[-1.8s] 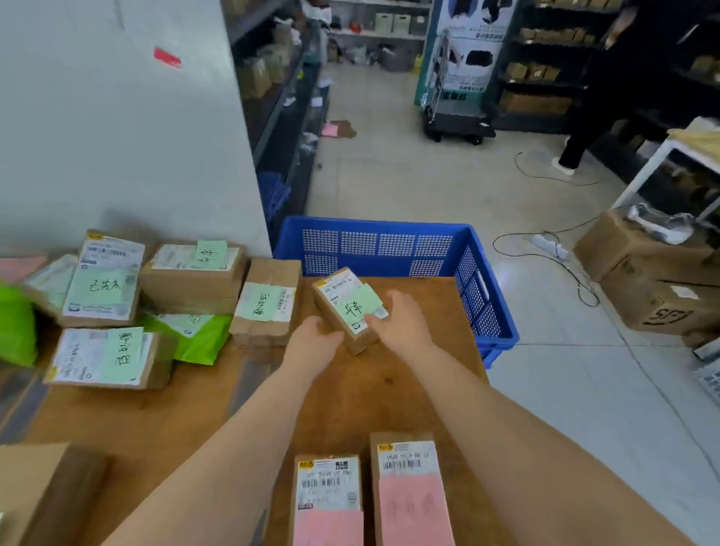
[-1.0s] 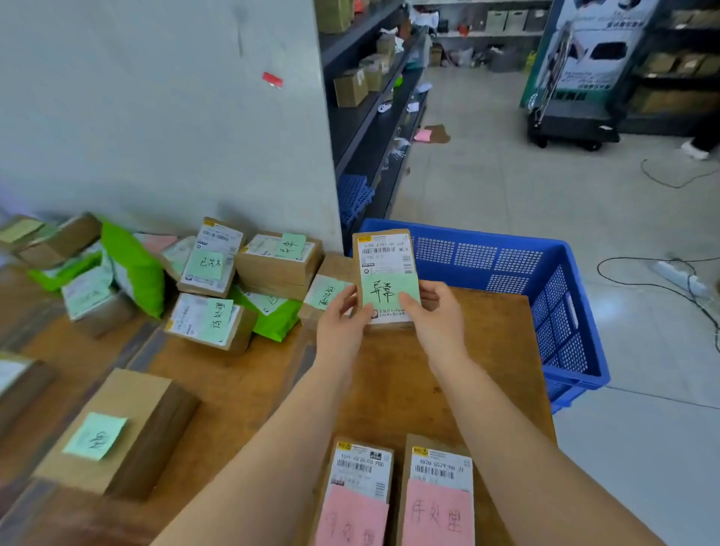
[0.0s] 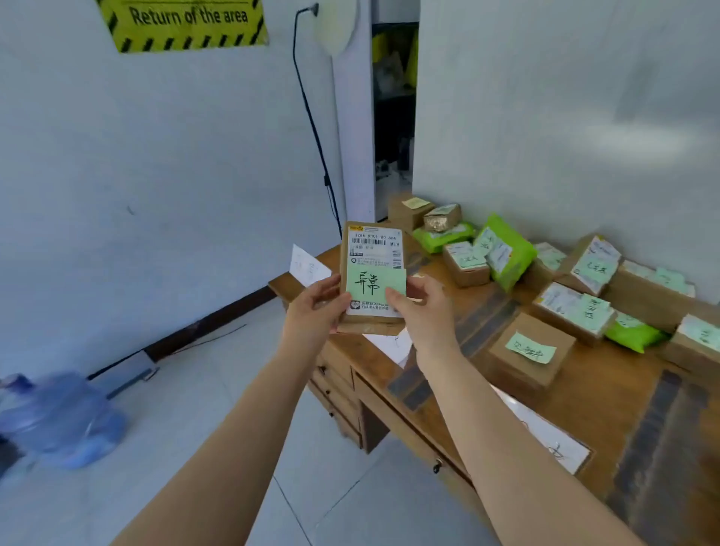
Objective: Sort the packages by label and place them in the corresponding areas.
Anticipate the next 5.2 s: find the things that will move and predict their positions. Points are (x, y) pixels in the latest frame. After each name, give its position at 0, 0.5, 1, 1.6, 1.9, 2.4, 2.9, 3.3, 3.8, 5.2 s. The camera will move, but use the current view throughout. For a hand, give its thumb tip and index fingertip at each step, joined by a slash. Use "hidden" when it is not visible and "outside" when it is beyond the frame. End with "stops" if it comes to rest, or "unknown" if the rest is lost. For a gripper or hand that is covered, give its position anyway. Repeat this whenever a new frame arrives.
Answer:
small cardboard box with green 异常 note: (374, 276) (284, 244) (315, 208) (344, 231) (345, 255) stops
small cardboard box with green 处理中 note: (442, 217) (442, 217) (442, 217) (442, 217) (442, 217) (442, 217) (442, 217) (441, 217) (443, 201) (370, 228)
left hand: (348, 291)/(343, 274) (258, 251)/(259, 241) (293, 208)/(297, 202) (325, 226)/(333, 225) (326, 247)/(334, 246) (334, 235)/(340, 232) (393, 202)/(397, 200) (430, 213)/(427, 214) (431, 201)/(430, 201) (343, 227)/(352, 222)
right hand: (386, 287)/(398, 281) (289, 247)/(299, 239) (314, 210)/(323, 207) (340, 231)/(348, 231) (339, 254)/(350, 255) (345, 243)/(365, 249) (405, 205)/(421, 206) (442, 210)/(461, 217) (442, 200)/(451, 203) (353, 236)/(367, 237)

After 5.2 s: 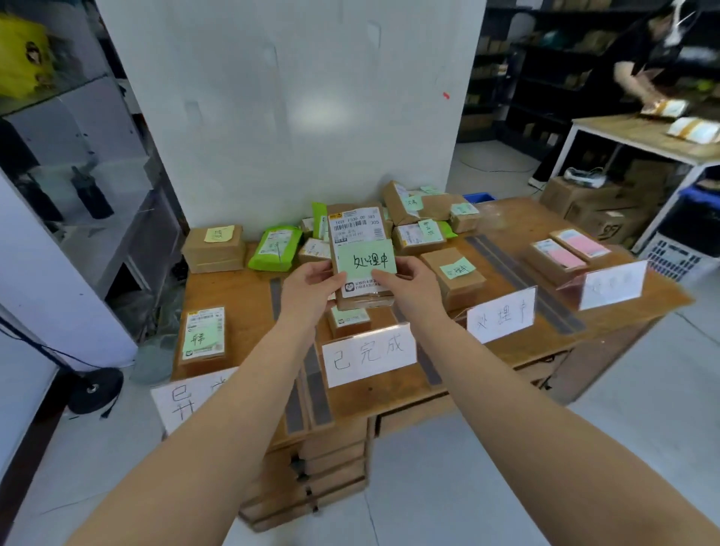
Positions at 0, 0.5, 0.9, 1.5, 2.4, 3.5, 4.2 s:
small cardboard box with green 处理中 note: (362, 254) (495, 262) (518, 239) (494, 248) (489, 270) stops
flat cardboard box with green 待处理 note: (420, 236) (420, 236) (420, 236) (420, 236) (420, 236) (420, 237) (453, 204)
left hand: (344, 273)/(333, 262) (480, 278)/(464, 266) (508, 249)/(495, 242) (494, 256)/(483, 254) (484, 244)/(469, 241) (409, 243)/(396, 246) (443, 206)/(423, 196)
right hand: (372, 271)/(383, 261) (510, 276)/(519, 267) (532, 246)/(539, 234) (507, 255)/(505, 249) (489, 251)/(486, 240) (431, 232)/(430, 225) (469, 210)/(466, 202)

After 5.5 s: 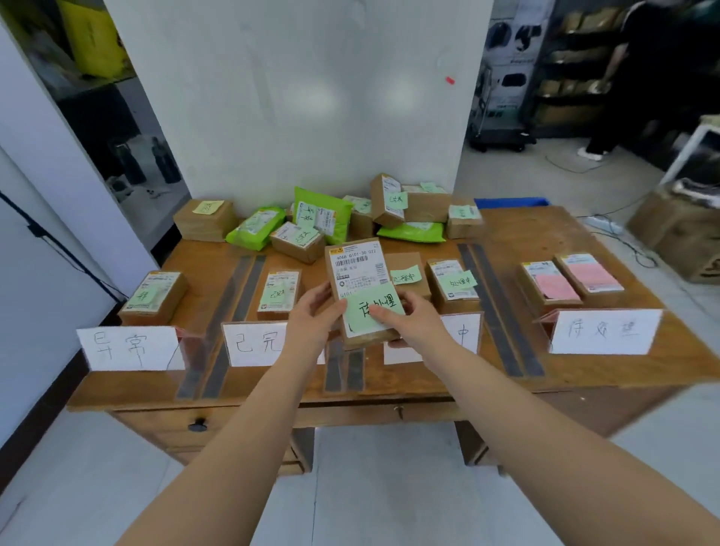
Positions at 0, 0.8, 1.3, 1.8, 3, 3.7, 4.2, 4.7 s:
flat cardboard box with green 待处理 note: (364, 289) (669, 269) (681, 240) (562, 221) (526, 243) stops
taped cardboard box with green 待处理 note: (464, 218) (464, 218) (464, 218) (464, 218) (464, 218) (460, 214) (474, 199) (557, 167)
left hand: (344, 299)/(332, 282) (645, 270)/(624, 248) (659, 243)/(641, 227) (548, 223)/(538, 219) (511, 200)/(499, 195) (456, 220)/(450, 223) (469, 196)/(465, 196) (558, 175)/(554, 170)
right hand: (367, 304)/(382, 290) (670, 286)/(663, 275) (685, 251)/(687, 243) (570, 229)/(563, 230) (522, 214)/(517, 208) (472, 213)/(478, 213) (481, 201)/(483, 202) (575, 178)/(577, 169)

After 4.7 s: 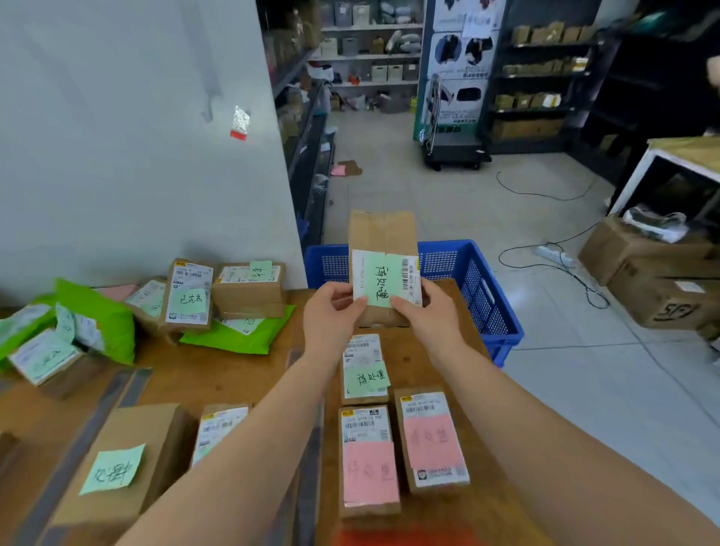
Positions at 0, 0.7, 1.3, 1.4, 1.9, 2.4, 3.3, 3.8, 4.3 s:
taped cardboard box with green 待处理 note: (384, 268) (428, 323) (412, 346) (414, 338) stops
cardboard box with green 已完成 note: (188, 294) (188, 294) (188, 294) (188, 294) (188, 294) (188, 294) (188, 292) (168, 291) outside
left hand: (362, 296)/(356, 288) (415, 341)/(409, 333) (389, 334)/(387, 326) (377, 330)/(372, 317) (136, 428)/(128, 399) outside (171, 307)/(163, 296) (151, 303)/(145, 295) outside
right hand: (393, 298)/(402, 278) (445, 342)/(447, 324) (425, 347)/(432, 335) (413, 334)/(419, 318) (207, 378)/(208, 337) (89, 405)/(113, 374) (194, 310)/(214, 312) (174, 299)/(186, 303) outside/(4, 344)

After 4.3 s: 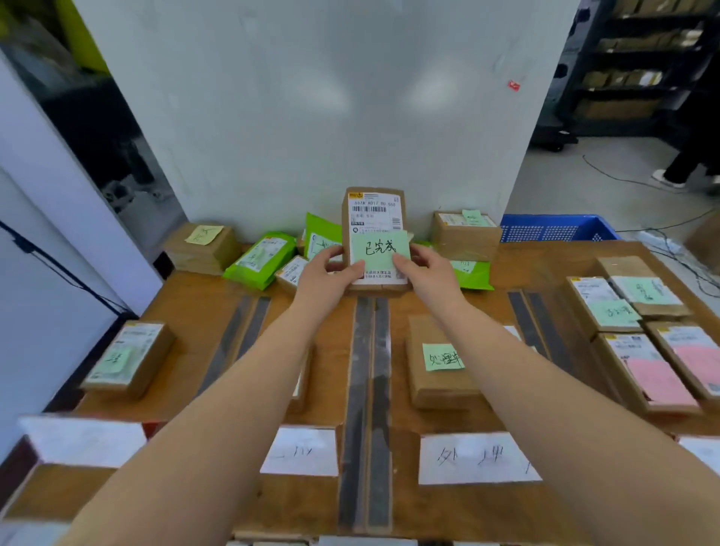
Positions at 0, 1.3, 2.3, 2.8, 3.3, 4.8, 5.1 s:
cardboard box with green 已完成 note: (377, 239) (313, 323) (310, 357) stops
small cardboard box with green 已完成 note: (292, 274) (292, 274) (307, 281) (306, 289) (295, 305) (291, 301) (291, 301)
large green mailer bag with 异常 note: (322, 236) (322, 236) (322, 236) (322, 236) (322, 236) (267, 207) (181, 234)
left hand: (362, 260)/(346, 247) (291, 339)/(303, 330) (293, 294)/(289, 287) (300, 289)/(291, 289) (284, 301)/(276, 293) (237, 215)/(236, 200) (141, 244)/(138, 230)
right hand: (394, 253)/(401, 242) (325, 328)/(343, 315) (311, 291)/(327, 278) (308, 287)/(322, 283) (293, 307)/(307, 302) (265, 219)/(285, 217) (183, 246)/(213, 240)

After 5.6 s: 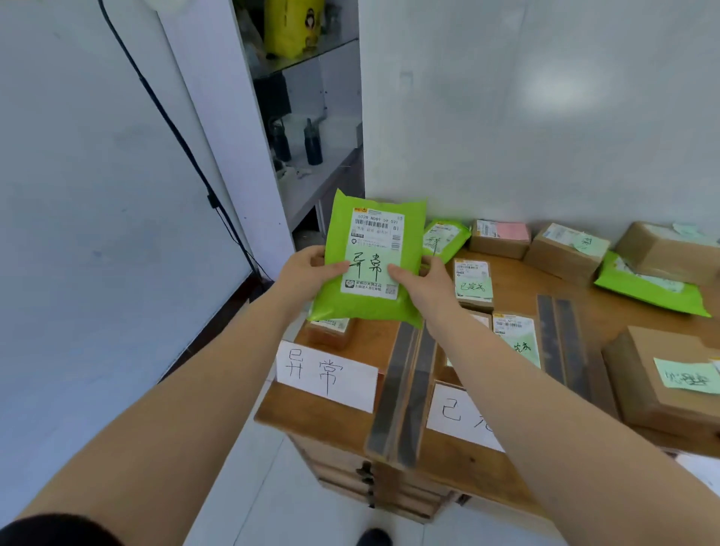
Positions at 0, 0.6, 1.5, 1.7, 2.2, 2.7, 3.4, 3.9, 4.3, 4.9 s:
large green mailer bag with 异常 note: (371, 259) (368, 292) (376, 314) (380, 310) stops
plain cardboard box with yellow note: (379, 224) (379, 224) (379, 224) (379, 224) (378, 223) (368, 213) (413, 208) (541, 218) (549, 240) (523, 285)
left hand: (350, 260)/(342, 249) (351, 292)/(345, 281) (361, 286)/(356, 275) (367, 242)/(358, 235) (374, 222)/(365, 229) (363, 210)/(359, 207) (399, 192)/(402, 190) (521, 204)/(504, 201) (533, 236)/(517, 231) (509, 279)/(505, 275)
right hand: (387, 264)/(413, 256) (381, 296)/(403, 293) (380, 290)/(395, 280) (378, 249)/(393, 240) (387, 217)/(403, 209) (372, 214)/(390, 212) (428, 208)/(446, 209) (571, 218)/(581, 214) (574, 242)/(581, 238) (538, 290)/(547, 289)

